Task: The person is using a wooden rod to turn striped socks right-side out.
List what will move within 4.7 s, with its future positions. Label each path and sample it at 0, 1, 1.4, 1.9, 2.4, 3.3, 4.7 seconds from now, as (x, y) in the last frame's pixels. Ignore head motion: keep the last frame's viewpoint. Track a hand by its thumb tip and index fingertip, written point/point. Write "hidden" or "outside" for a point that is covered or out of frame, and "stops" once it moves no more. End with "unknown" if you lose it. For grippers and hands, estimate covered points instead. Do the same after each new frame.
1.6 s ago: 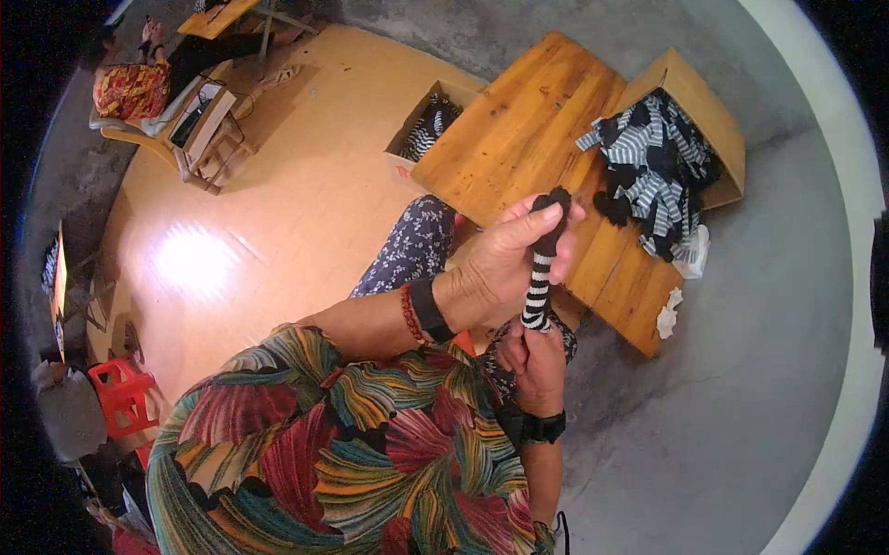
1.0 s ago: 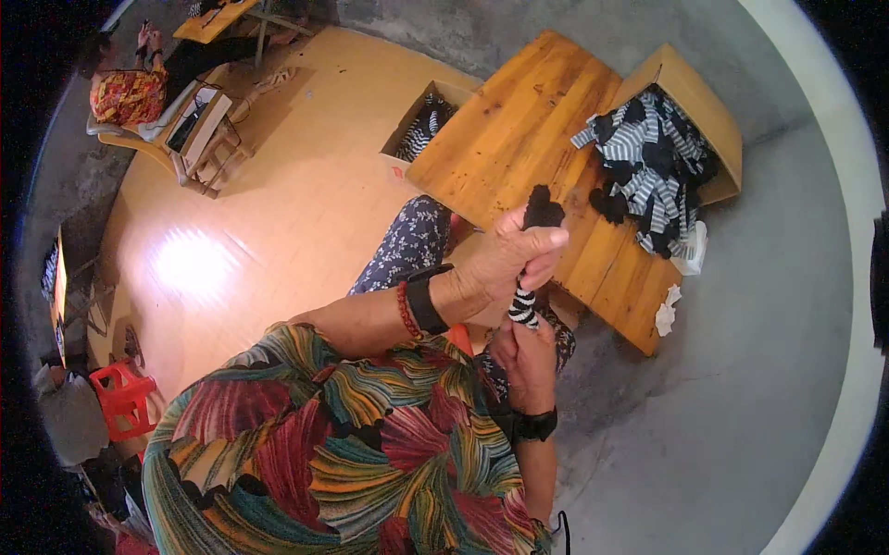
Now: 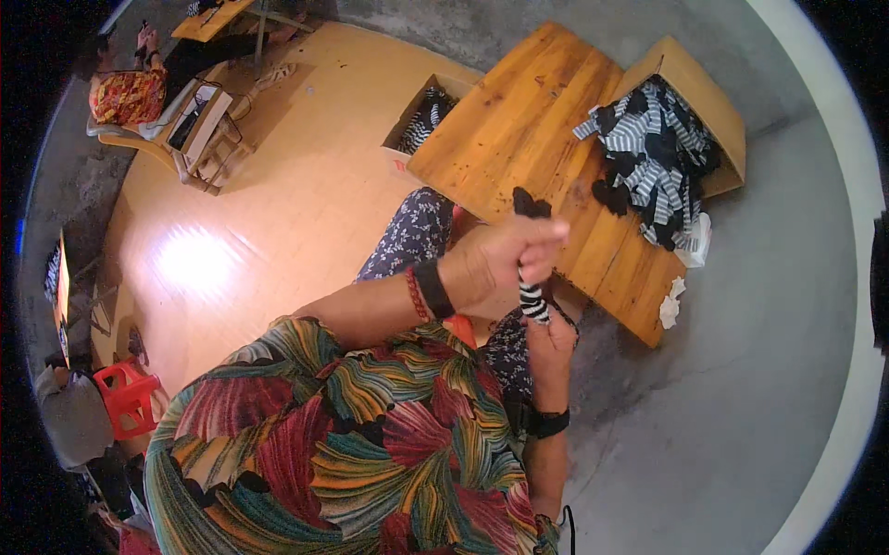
black-and-white striped sock: (531, 284) (530, 275) (526, 243) (532, 253) (542, 243) (545, 255) (560, 250)
left hand: (557, 215)/(555, 233) (548, 212)/(558, 225) (538, 192)/(552, 201) (551, 213)/(559, 227) (540, 188)/(554, 198) (532, 173)/(542, 184) (559, 212)/(561, 227)
right hand: (533, 313)/(529, 323) (523, 302)/(516, 313) (524, 316)/(516, 328) (519, 308)/(514, 318) (535, 302)/(523, 314) (534, 317)/(523, 331) (542, 297)/(527, 310)

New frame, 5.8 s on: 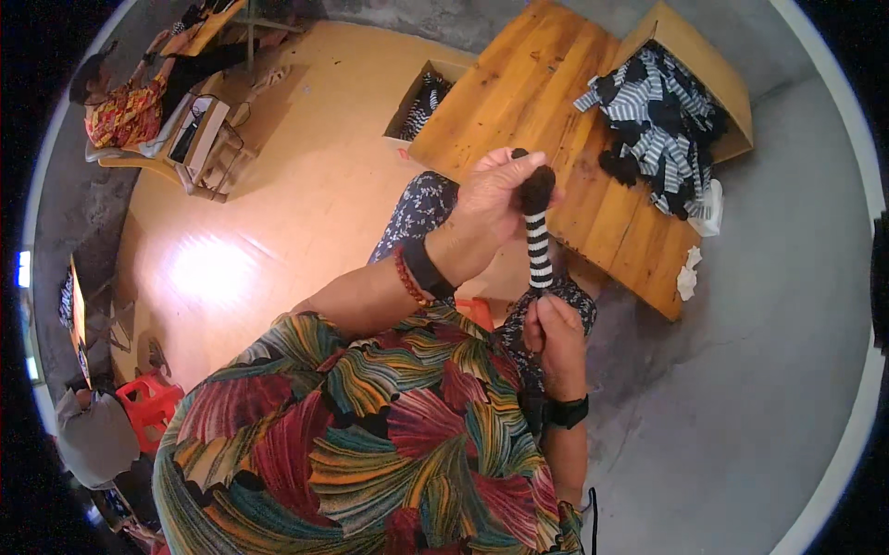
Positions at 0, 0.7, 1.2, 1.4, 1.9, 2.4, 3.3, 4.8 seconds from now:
black-and-white striped sock: (536, 226) (556, 239) (551, 228) (544, 232) (561, 244) (558, 233) (542, 219) (563, 222)
left hand: (540, 157)/(542, 168) (539, 196)/(552, 186) (538, 203)/(547, 190) (527, 195)/(546, 188) (563, 213)/(569, 201) (550, 191)/(565, 190) (529, 167)/(537, 170) (548, 194)/(566, 188)
right hand: (545, 298)/(533, 320) (558, 300)/(550, 324) (541, 291)/(535, 318) (551, 294)/(546, 324) (546, 298)/(539, 324) (571, 295)/(568, 312) (559, 283)/(552, 303) (564, 282)/(556, 296)

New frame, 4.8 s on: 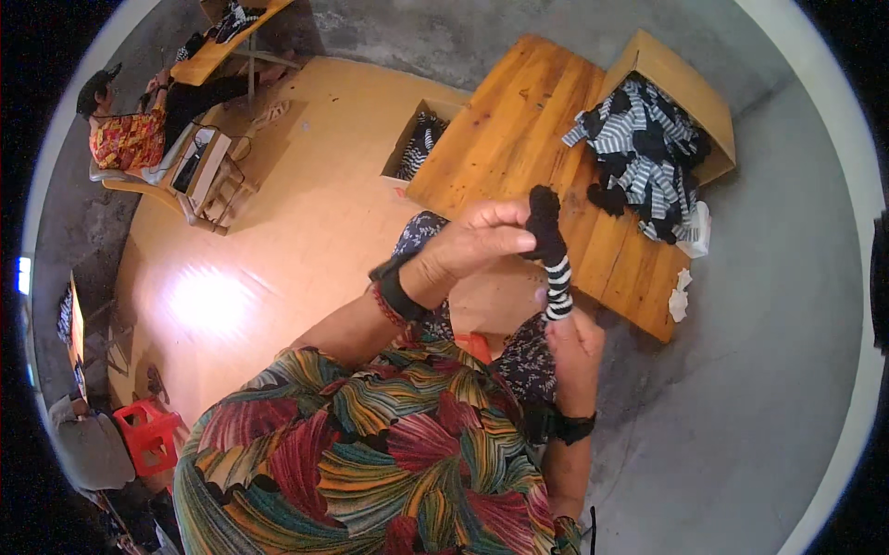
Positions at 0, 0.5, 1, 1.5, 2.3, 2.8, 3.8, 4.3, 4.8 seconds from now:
black-and-white striped sock: (554, 258) (549, 272) (538, 267) (527, 277) (522, 258) (541, 264) (558, 259) (556, 262) (551, 262)
left hand: (539, 234)/(556, 227) (544, 203)/(552, 221) (553, 217)/(551, 198) (544, 222)/(562, 196) (516, 198)/(543, 222) (539, 194)/(555, 216) (560, 197)/(564, 221) (545, 196)/(557, 215) (557, 216)/(558, 232)
right hand: (557, 313)/(550, 327) (551, 329)/(545, 344) (528, 319)/(521, 343) (528, 308)/(518, 342) (534, 305)/(526, 340) (539, 317)/(530, 345) (557, 310)/(547, 335) (559, 313)/(550, 338) (547, 310)/(537, 335)

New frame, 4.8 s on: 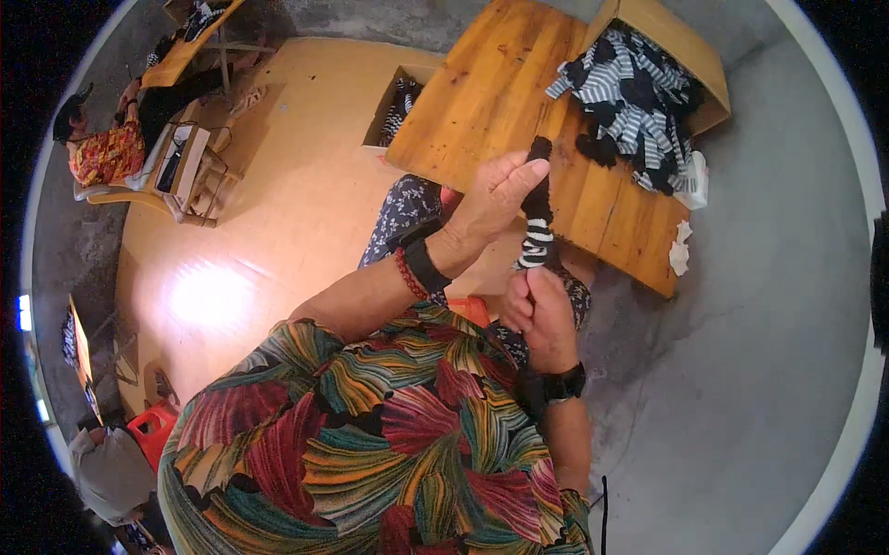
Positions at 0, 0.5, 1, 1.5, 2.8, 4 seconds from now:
black-and-white striped sock: (538, 215) (540, 215) (508, 263) (510, 247) (521, 221) (511, 268)
left hand: (539, 165)/(542, 183) (540, 184)/(536, 183) (531, 225)/(516, 229) (530, 202)/(533, 204) (516, 175)/(514, 184) (520, 226)/(524, 231)
right hand: (538, 267)/(529, 295) (552, 272)/(540, 297) (563, 296)/(580, 314) (524, 297)/(524, 322) (538, 279)/(532, 305) (513, 281)/(509, 270)

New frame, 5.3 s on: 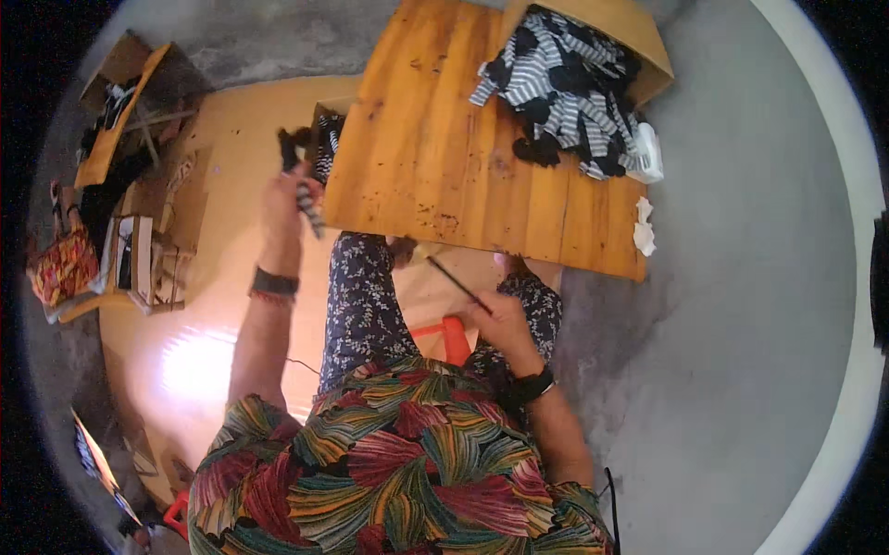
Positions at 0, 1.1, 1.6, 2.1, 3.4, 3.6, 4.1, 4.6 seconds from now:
thin dark wooden rod: (461, 287) (517, 200) (533, 251) (502, 233) (509, 220) (499, 222) (481, 239) (467, 242)
grey striped sock with black toe: hidden (502, 200) (466, 257) (461, 286) (476, 259) (476, 265) (457, 283) (456, 269)
left hand: (304, 168)/(309, 176) (445, 217)/(448, 221) (467, 252)/(472, 244) (457, 290)/(466, 273) (468, 267)/(471, 262) (468, 268)/(469, 270) (449, 273)/(449, 274) (441, 260)/(442, 258)
right hand: (466, 307)/(466, 300) (505, 224)/(507, 222) (499, 279)/(496, 274) (476, 278)/(472, 271) (483, 270)/(478, 266) (479, 273)/(475, 270) (468, 278)/(466, 278) (463, 276)/(463, 285)

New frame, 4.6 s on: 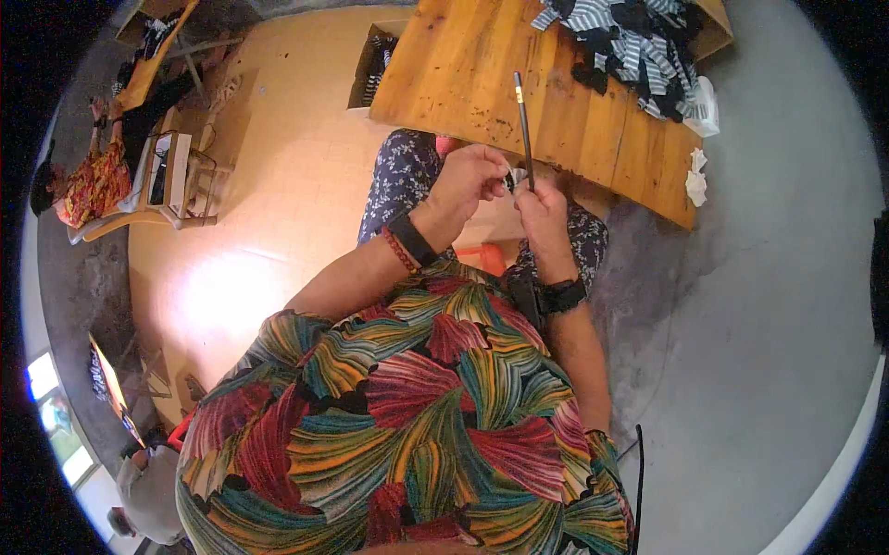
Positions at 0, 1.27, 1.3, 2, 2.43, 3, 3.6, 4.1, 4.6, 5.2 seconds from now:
thin dark wooden rod: (528, 153) (532, 153) (533, 155) (522, 164) (510, 166) (506, 182) (515, 176) (492, 161) (487, 143) (512, 153)
grey striped sock with black toe: (514, 179) (514, 176) (514, 177) (516, 194) (502, 201) (488, 204) (519, 192) (469, 154) (487, 185) (495, 189)
left hand: (500, 167)/(500, 165) (491, 181)/(497, 183) (492, 180)/(497, 183) (499, 198)/(500, 197) (494, 199)/(495, 200) (483, 199)/(471, 194) (494, 200)/(503, 199) (483, 176)/(485, 175) (474, 184)/(481, 183) (484, 191)/(486, 193)
right hand: (521, 187)/(520, 198) (521, 190)/(518, 195) (521, 190)/(518, 195) (507, 203)/(515, 200) (510, 197)/(509, 198) (501, 208)/(502, 216) (502, 203)/(499, 212) (490, 186)/(496, 187) (492, 181)/(497, 184) (504, 191)/(500, 198)

